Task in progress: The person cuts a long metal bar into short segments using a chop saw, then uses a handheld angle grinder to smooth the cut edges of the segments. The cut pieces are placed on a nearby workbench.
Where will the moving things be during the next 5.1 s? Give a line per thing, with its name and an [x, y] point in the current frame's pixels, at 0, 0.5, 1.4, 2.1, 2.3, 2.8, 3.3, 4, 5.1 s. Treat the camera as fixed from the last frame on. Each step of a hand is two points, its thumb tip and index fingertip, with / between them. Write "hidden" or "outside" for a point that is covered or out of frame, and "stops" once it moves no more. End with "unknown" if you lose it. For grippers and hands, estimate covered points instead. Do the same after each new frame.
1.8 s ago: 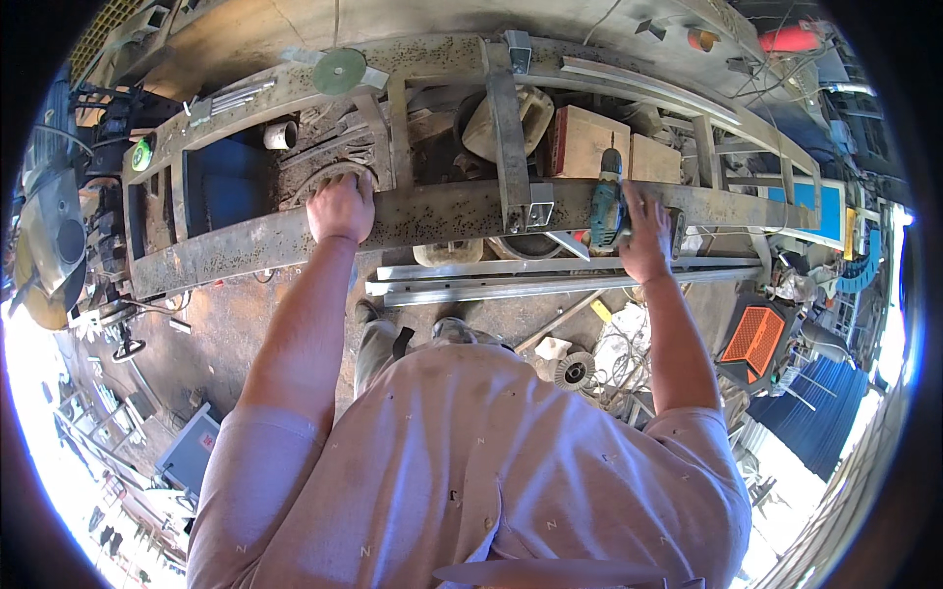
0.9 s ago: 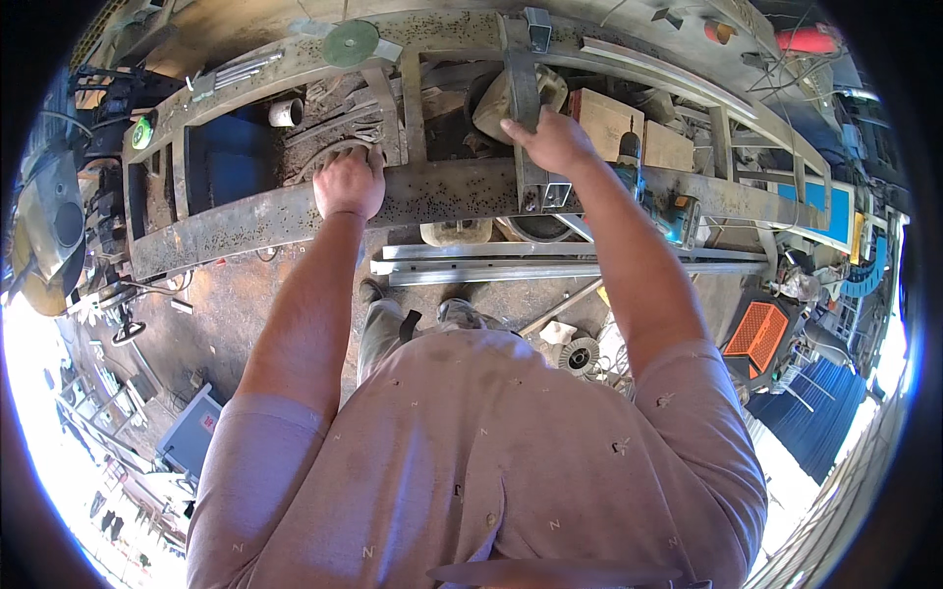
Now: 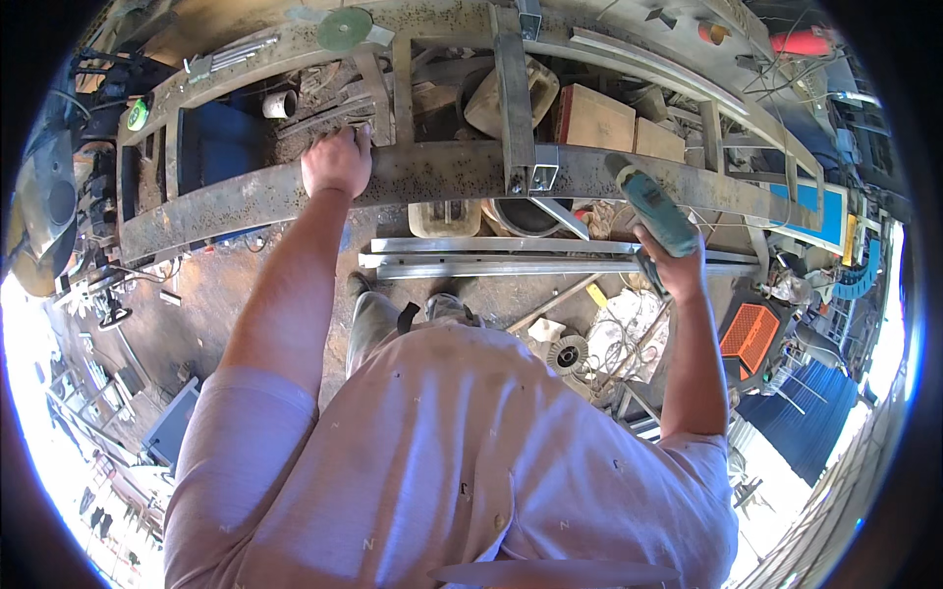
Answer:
teal cordless drill: [659, 221] [608, 222] [592, 194] [590, 190] [589, 189] [587, 189] [595, 195] [608, 262] [567, 411]
left hand: [366, 128]/[347, 144] [366, 125]/[347, 140] [367, 123]/[348, 137] [368, 124]/[350, 138] [370, 124]/[349, 136] [368, 123]/[350, 137] [368, 124]/[348, 134] [360, 119]/[343, 130] [489, 168]/[482, 156]
right hand: [634, 232]/[647, 211] [587, 227]/[591, 218] [575, 215]/[582, 195] [576, 208]/[579, 189] [577, 209]/[580, 192] [576, 207]/[582, 189] [580, 212]/[587, 193] [586, 267]/[593, 266] [548, 409]/[551, 406]

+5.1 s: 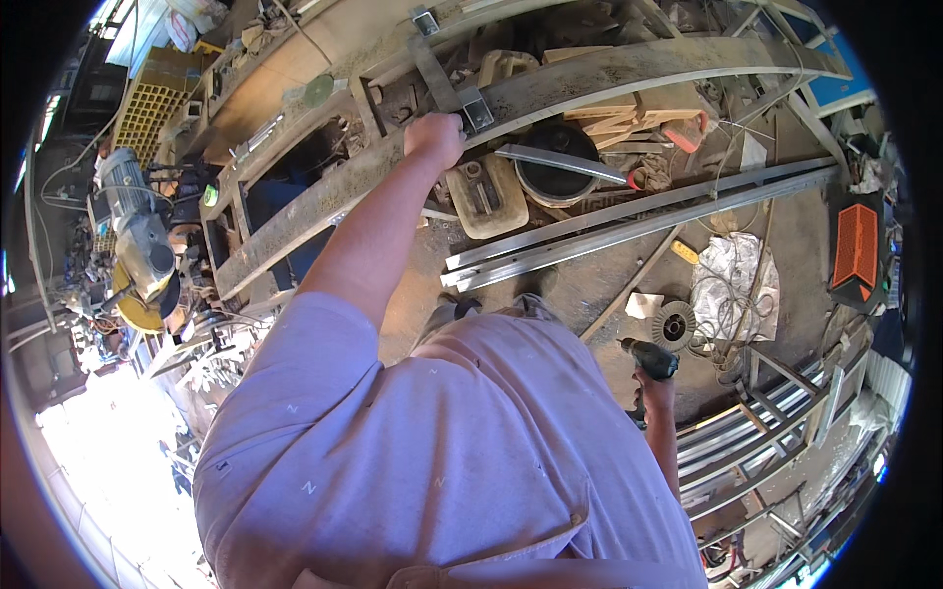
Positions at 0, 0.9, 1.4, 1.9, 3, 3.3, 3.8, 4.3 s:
teal cordless drill: [653, 365] [636, 353] [566, 189] [535, 130] [505, 97] [503, 98] [493, 95] [501, 93]
short steel angle bar: [438, 81] [438, 81] [438, 81] [438, 81] [447, 77] [461, 79] stops
left hand: [463, 138]/[456, 133] [411, 115]/[418, 120] [381, 227]/[380, 233] [367, 256]/[364, 261] [458, 87]/[445, 109] [472, 74]/[471, 95] stops
right hand: [636, 371]/[640, 368] [616, 355]/[625, 352] [540, 199]/[556, 196] [512, 147]/[527, 141] [496, 127]/[515, 131] [497, 126]/[518, 132] [486, 123]/[515, 125] [489, 122]/[512, 119]

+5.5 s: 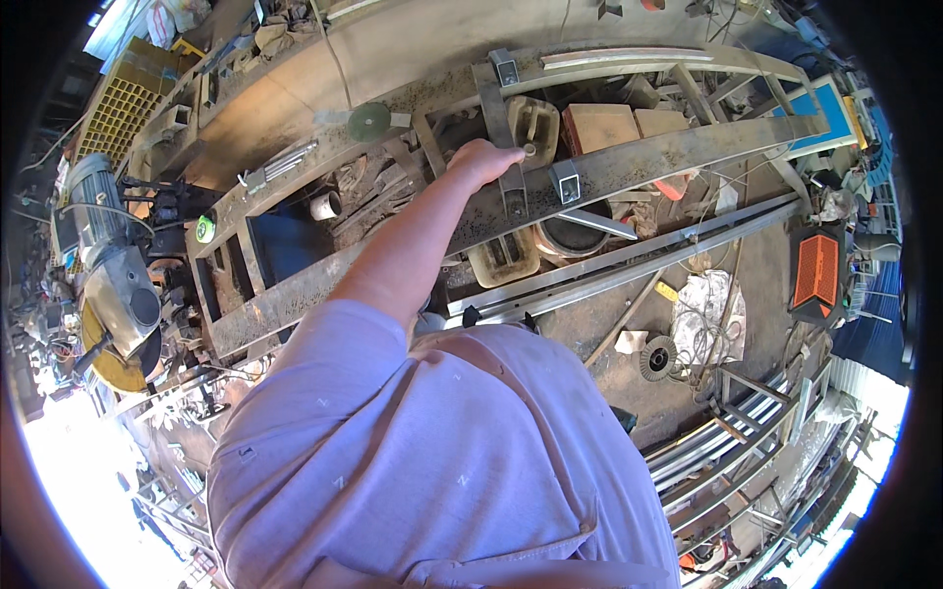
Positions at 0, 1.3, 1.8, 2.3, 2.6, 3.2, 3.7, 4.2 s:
teal cordless drill: [623, 420] [629, 394] [656, 246] [611, 175] [607, 171] [616, 175] stops
short steel angle bar: [501, 140] [451, 141] [406, 171] [385, 203] [406, 206] [516, 232] [534, 208] [533, 219]
left hand: [522, 159]/[495, 165] [451, 167]/[438, 175] [404, 203]/[403, 203] [381, 250]/[378, 242] [398, 261]/[389, 249] [441, 257]/[454, 271] [444, 265]/[464, 270] [449, 268]/[463, 261]
right hand: [605, 424]/[609, 421] [607, 408]/[611, 403] [660, 272]/[669, 229] [631, 187]/[610, 144] [613, 179]/[612, 138] [533, 199]/[524, 200] [506, 251]/[506, 218] [496, 274]/[497, 233]

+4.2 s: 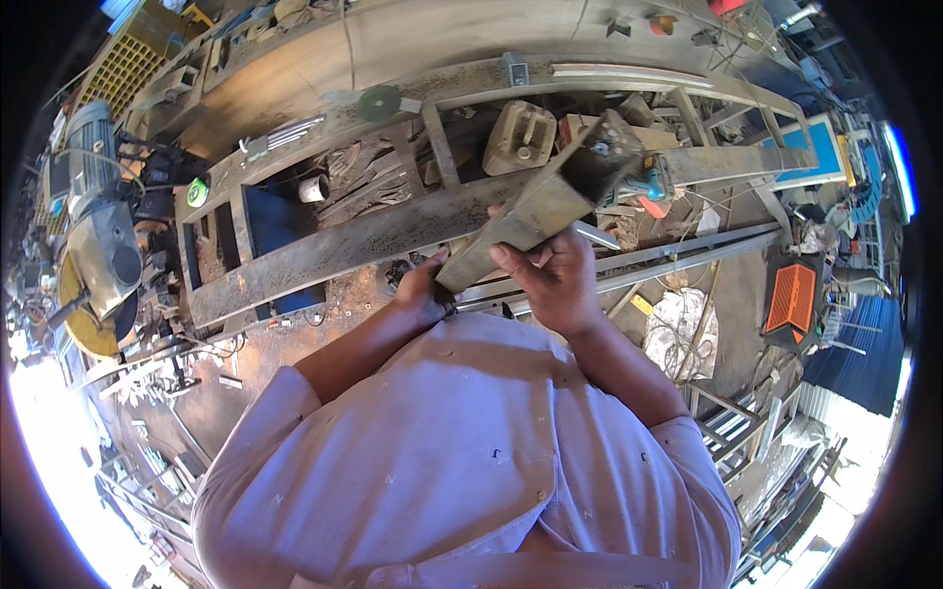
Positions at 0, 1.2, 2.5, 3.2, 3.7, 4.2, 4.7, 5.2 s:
short steel angle bar: [533, 211] [507, 229] [620, 246] [628, 254] [586, 237] [546, 226] [509, 195] [443, 79]
left hand: [439, 256]/[454, 250] [496, 179]/[493, 151] [377, 272]/[388, 276] [385, 273]/[391, 270] [396, 270]/[399, 264] [435, 252]/[440, 236] [469, 227]/[451, 188] [403, 104]/[394, 86]
right hand: [498, 255]/[502, 217] [489, 266]/[510, 233] [616, 241]/[620, 234] [630, 248]/[637, 236] [621, 222]/[617, 210] [576, 206]/[570, 193] [535, 232]/[528, 219] [601, 353]/[593, 352]

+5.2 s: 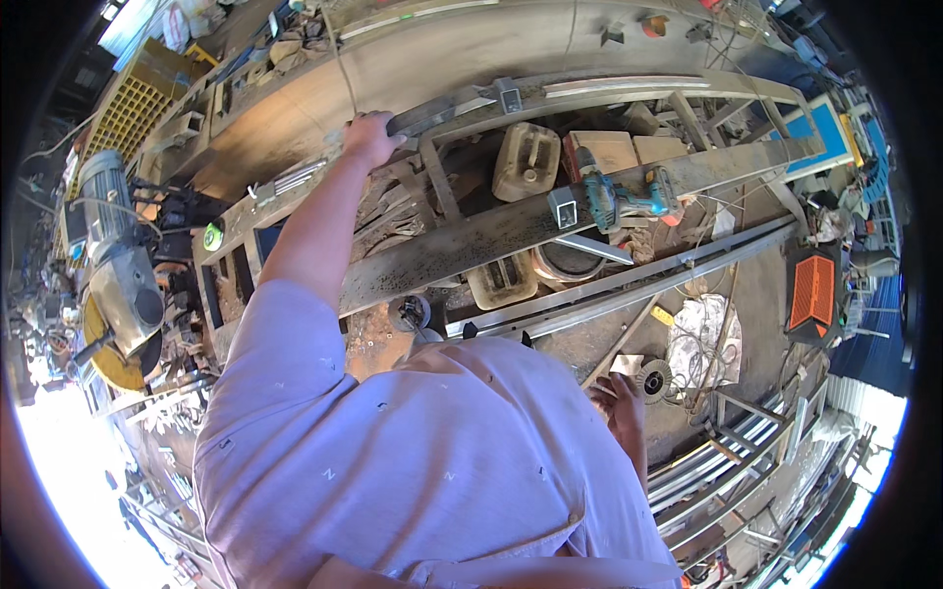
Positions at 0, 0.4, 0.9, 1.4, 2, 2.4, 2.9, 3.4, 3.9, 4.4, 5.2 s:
teal cordless drill: [607, 197] [607, 197] [607, 197] [611, 195] [555, 277] [479, 304] [544, 278] [479, 228] [297, 224] [224, 227] [248, 207]
short steel angle bar: [438, 112] [443, 112] [415, 125] stops
left hand: [402, 141]/[392, 123] [406, 137]/[397, 116] [407, 277]/[397, 255] [394, 333]/[382, 321] [500, 318]/[496, 298] [499, 310]/[499, 304] [435, 291]/[416, 274] [495, 307]/[482, 270] [334, 276]/[323, 275] [221, 268]/[211, 262] [218, 233]/[221, 226]
right hand: [615, 373]/[608, 373] [621, 388]/[617, 386] [630, 252]/[646, 222] [642, 212]/[638, 182] [575, 311]/[570, 282] [525, 317]/[520, 282] [577, 301]/[576, 265] [499, 264]/[496, 248] [405, 270]/[400, 236] [462, 330]/[464, 314] [497, 360]/[507, 345]

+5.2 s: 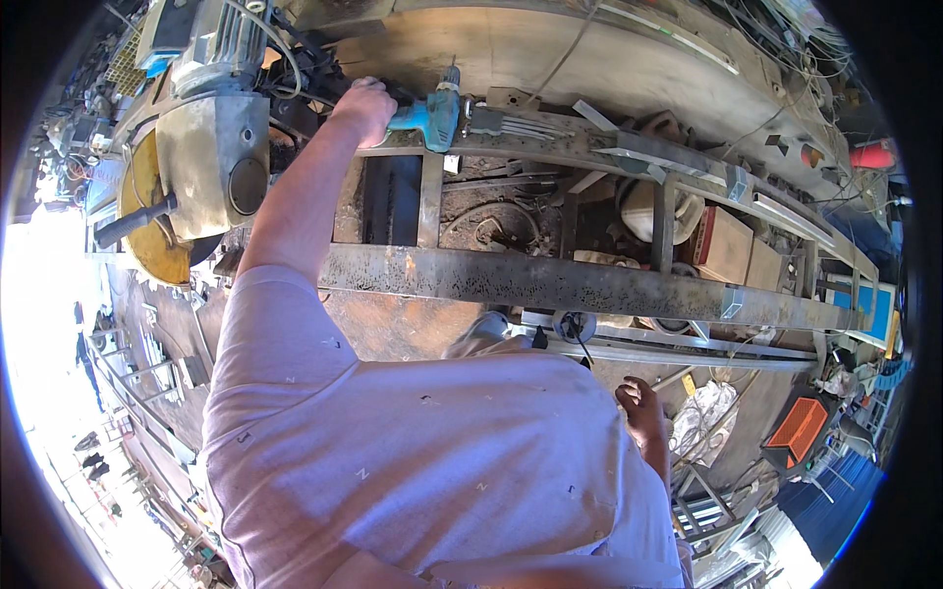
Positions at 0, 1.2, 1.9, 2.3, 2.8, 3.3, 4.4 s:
left hand: [374, 126]/[379, 118] [368, 119]/[375, 109] [373, 127]/[379, 101] [379, 130]/[386, 100] [384, 129]/[387, 82] [449, 338]/[432, 322] [328, 441]/[319, 433]
right hand: [617, 393]/[623, 379] [605, 403]/[615, 394] [599, 405]/[609, 398] [599, 408]/[608, 400] [602, 409]/[612, 401] [638, 389]/[640, 376] [442, 387]/[452, 375]

